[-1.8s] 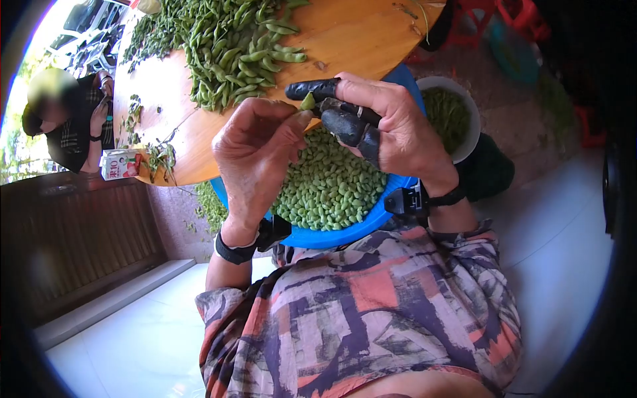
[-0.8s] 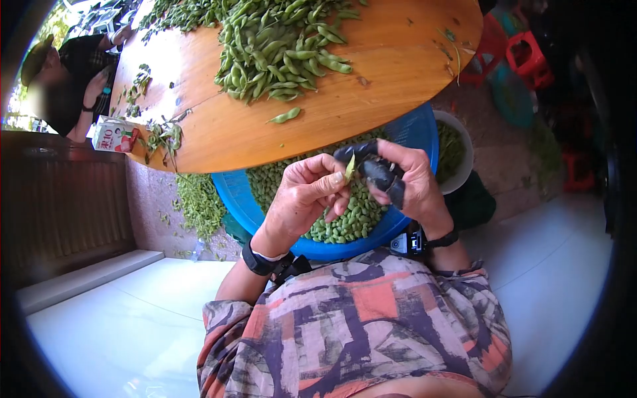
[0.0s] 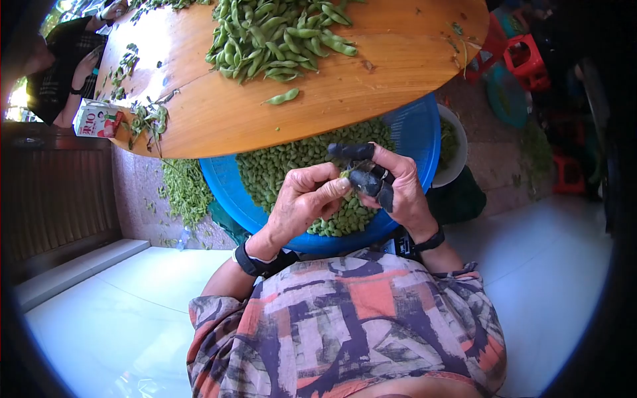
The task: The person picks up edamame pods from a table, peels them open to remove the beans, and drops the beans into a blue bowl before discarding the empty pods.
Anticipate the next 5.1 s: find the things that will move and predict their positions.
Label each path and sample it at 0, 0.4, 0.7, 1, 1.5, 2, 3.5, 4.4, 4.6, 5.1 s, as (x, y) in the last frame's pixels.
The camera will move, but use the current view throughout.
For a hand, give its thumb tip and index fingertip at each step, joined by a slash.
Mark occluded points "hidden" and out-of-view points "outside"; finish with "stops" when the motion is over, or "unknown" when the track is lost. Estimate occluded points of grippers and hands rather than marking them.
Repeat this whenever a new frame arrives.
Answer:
green edamame pod: (345, 175) (344, 179) (347, 185) (347, 179) (349, 172) (361, 174) hidden hidden hidden hidden
green edamame pod: (284, 97) (284, 97) (284, 97) (284, 97) (284, 97) (284, 97) (284, 97) (284, 97) (289, 99) (347, 118)
left hand: (345, 182)/(338, 199) (345, 183)/(342, 201) (346, 190)/(340, 206) (345, 186)/(349, 194) (345, 179)/(349, 187) (349, 183)/(360, 181) (284, 169)/(291, 164) (229, 155)/(232, 143) (277, 116)/(279, 97) (337, 128)/(338, 119)
right hand: (371, 174)/(342, 155) (359, 175)/(339, 148) (389, 159)/(342, 155) (413, 166)/(344, 150) (370, 168)/(351, 152) (385, 170)/(369, 153) (460, 150)/(459, 136) (464, 139)/(460, 118) (468, 143)/(463, 130) (372, 132)/(357, 105)

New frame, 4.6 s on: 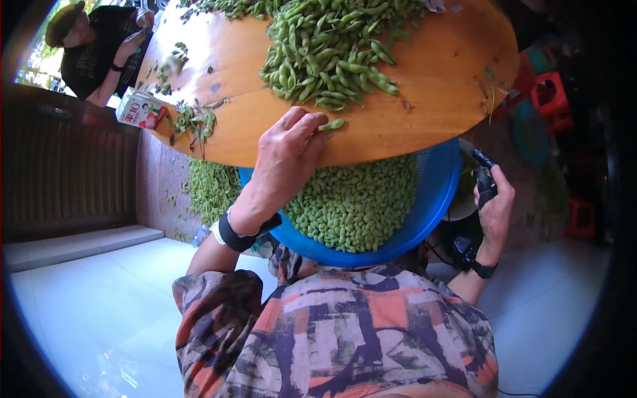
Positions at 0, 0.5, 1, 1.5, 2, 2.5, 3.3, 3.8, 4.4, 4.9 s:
green edamame pod: (331, 124) (380, 147) (390, 147) (396, 156) (396, 151) (396, 145) (374, 150) (488, 151) hidden hidden
left hand: (319, 138)/(323, 122) (371, 156)/(373, 148) (384, 150)/(381, 151) (384, 158)/(387, 158) (393, 162)/(381, 161) (384, 144)/(393, 146) (377, 148)/(386, 135) (376, 199)/(384, 192) (310, 122)/(316, 101) (333, 113)/(335, 102)
right hand: (483, 178)/(479, 166) (399, 163)/(390, 139) (406, 169)/(394, 141) (419, 160)/(400, 156) (399, 176)/(397, 149) (426, 148)/(401, 137) (399, 174)/(397, 144) (504, 167)/(496, 145) (447, 161)/(437, 137) (412, 153)/(399, 128)

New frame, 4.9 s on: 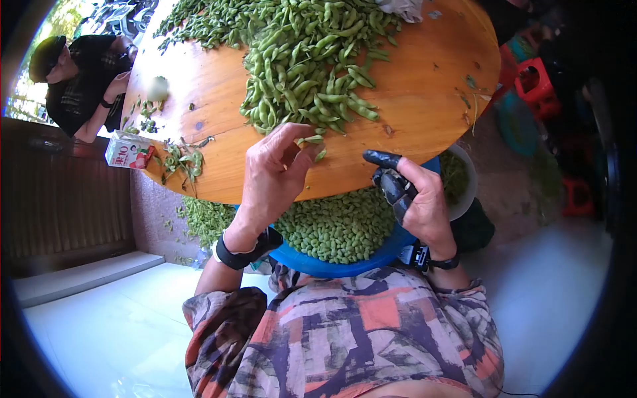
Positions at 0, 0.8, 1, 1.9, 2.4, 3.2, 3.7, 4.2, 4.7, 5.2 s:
green edamame pod: (312, 139) (378, 175) (379, 178) (382, 185) (373, 188) (357, 192) (408, 193) hidden hidden hidden
green edamame pod: (320, 155) (320, 155) (320, 155) (320, 155) (320, 155) (320, 155) (320, 155) (329, 161) (372, 175) (378, 193)
left hand: (312, 149)/(313, 139) (374, 189)/(372, 185) (372, 188)/(369, 184) (385, 197)/(382, 193) (371, 189)/(377, 204) (350, 198)/(365, 185) (343, 224)/(357, 216) (319, 174)/(319, 166) (362, 189)/(357, 183) (361, 200)/(357, 201)
right hand: (389, 179)/(375, 157) (396, 186)/(390, 185) (403, 194)/(396, 189) (393, 196)/(388, 186) (389, 200)/(387, 187) (377, 201)/(372, 190) (438, 187)/(420, 190) (427, 190)/(413, 169) (386, 192)/(369, 168) (395, 187)/(374, 190)

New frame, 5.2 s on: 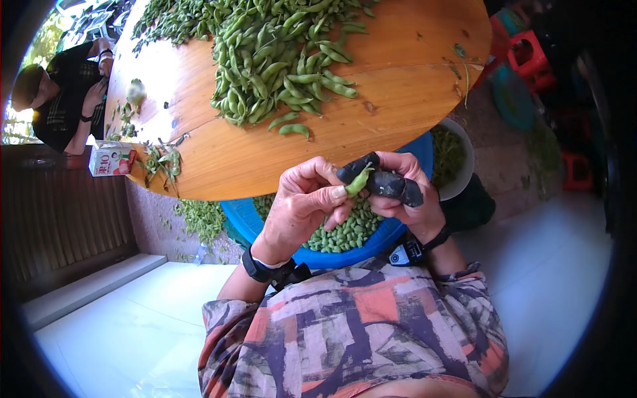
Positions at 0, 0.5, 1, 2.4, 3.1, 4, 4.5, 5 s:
green edamame pod: (358, 181) (352, 182) (348, 174) (447, 182) hidden hidden hidden hidden
green edamame pod: (295, 129) (295, 129) (295, 129) (295, 129) (351, 164) (356, 177) (352, 183) (366, 185)
left hand: (342, 189)/(338, 190) (355, 203)/(342, 189) (338, 165)/(346, 176) (314, 199)/(325, 191) (343, 171)/(346, 171) (357, 188)/(348, 184) (346, 183)/(357, 195) (351, 199)/(363, 190)
right hand: (381, 171)/(357, 176) (367, 190)/(360, 173) (377, 198)/(366, 174) (465, 187)/(454, 175) (374, 180)/(353, 162) (375, 188)/(367, 171) (373, 198)/(365, 178) (393, 198)/(394, 174)

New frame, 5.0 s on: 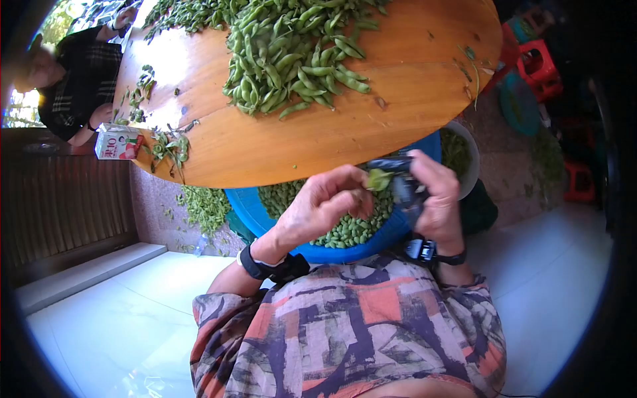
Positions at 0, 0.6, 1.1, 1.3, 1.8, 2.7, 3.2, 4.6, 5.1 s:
green edamame pod: (295, 108) (321, 124) (364, 169) (363, 172) (362, 176) (345, 180) (376, 206) hidden hidden
left hand: (360, 194)/(372, 185) (309, 130)/(315, 120) (356, 171)/(358, 170) (355, 173)/(354, 173) (371, 186)/(366, 176) (345, 181)/(368, 171) (363, 216)/(380, 192) (431, 181)/(429, 111) (379, 60)/(381, 56)
right hand: (403, 193)/(405, 170) (436, 167)/(429, 144) (382, 183)/(368, 158) (383, 180)/(370, 157) (385, 187)/(378, 170) (376, 208)/(368, 187) (396, 213)/(403, 204) (492, 153)/(491, 138) (433, 132)/(415, 117)

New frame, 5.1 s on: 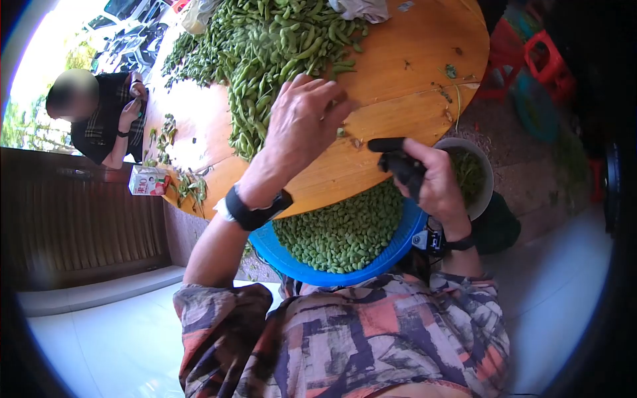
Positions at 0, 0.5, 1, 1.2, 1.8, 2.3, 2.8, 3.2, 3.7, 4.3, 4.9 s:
green edamame pod: (333, 125) (336, 124) (355, 150) (353, 175) (353, 191) (347, 181) (347, 181) (346, 183) (348, 195) (335, 196) (342, 209)
left hand: (341, 105)/(342, 101) (319, 131)/(324, 120) (346, 161)/(347, 157) (342, 182)/(340, 181) (338, 198)/(351, 192) (344, 185)/(332, 170) (348, 189)/(345, 178) (333, 181)/(345, 190) (324, 193)/(343, 193) (292, 192)/(311, 192) (310, 212)/(323, 202)
right hand: (397, 163)/(380, 152) (411, 117)/(396, 97) (376, 152)/(359, 144) (377, 162)/(358, 168) (373, 183)/(353, 185) (367, 188)/(356, 181) (359, 195)/(351, 179) (362, 187)/(351, 185) (374, 186)/(353, 180) (386, 191)/(368, 174) (383, 201)/(370, 190)

